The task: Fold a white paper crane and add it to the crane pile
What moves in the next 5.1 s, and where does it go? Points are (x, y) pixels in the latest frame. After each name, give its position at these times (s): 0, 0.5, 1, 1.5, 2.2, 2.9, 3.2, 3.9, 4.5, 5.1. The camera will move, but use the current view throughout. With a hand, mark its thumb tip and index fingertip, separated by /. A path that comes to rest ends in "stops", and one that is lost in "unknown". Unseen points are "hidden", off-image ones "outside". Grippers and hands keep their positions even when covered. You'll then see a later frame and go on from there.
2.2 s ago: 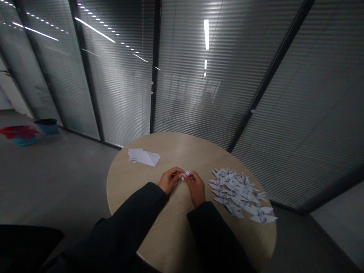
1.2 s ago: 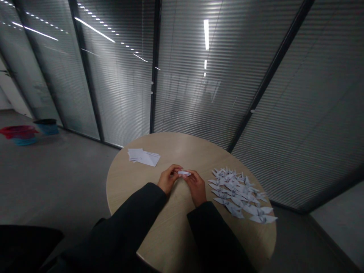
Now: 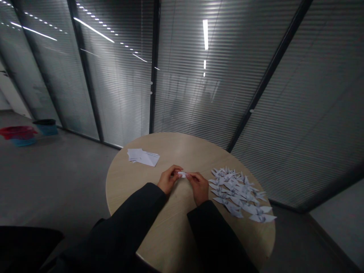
right hand: (187, 174)/(186, 175) (186, 174)/(185, 168) (186, 174)/(187, 172) (186, 175)/(187, 174) (185, 174)/(184, 172) (185, 174)/(184, 177) (182, 175)/(182, 178) (182, 176)/(183, 185) (183, 174)/(183, 185) (188, 173)/(182, 181)

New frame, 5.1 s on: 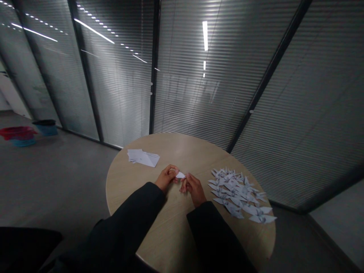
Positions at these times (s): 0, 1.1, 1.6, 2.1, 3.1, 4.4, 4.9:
left hand: (180, 171)/(177, 171) (182, 169)/(184, 184) (179, 167)/(185, 174) (174, 164)/(181, 168) (172, 163)/(174, 169) (175, 165)/(177, 173) (179, 170)/(179, 172)
right hand: (188, 173)/(181, 181) (183, 175)/(182, 180) (183, 175)/(182, 179) (186, 174)/(185, 179) (186, 174)/(186, 178) (184, 174)/(186, 171) (181, 176)/(181, 179)

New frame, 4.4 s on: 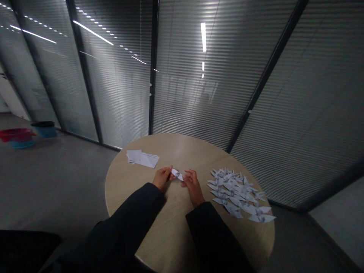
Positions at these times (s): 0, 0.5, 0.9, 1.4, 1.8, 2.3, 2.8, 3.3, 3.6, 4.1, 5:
white paper crane: (177, 174) (179, 174) (178, 173) (178, 174) (179, 173) (183, 171) (185, 169) (192, 171) (181, 177) (181, 182) (178, 180)
left hand: (174, 166)/(176, 173) (179, 170)/(178, 172) (176, 169)/(176, 171) (175, 170)/(175, 171) (175, 170)/(175, 170) (176, 171)/(176, 167) (176, 172)/(175, 166) (174, 167)/(177, 166) (177, 167)/(181, 169) (182, 176)/(180, 178) (181, 174)/(179, 177)
right hand: (183, 175)/(185, 171) (180, 177)/(180, 180) (181, 176)/(180, 179) (180, 177)/(179, 181) (182, 176)/(181, 180) (191, 172)/(189, 178) (194, 171)/(192, 178) (193, 172)/(192, 177) (186, 175)/(185, 179) (185, 175)/(183, 178) (181, 179)/(182, 176)

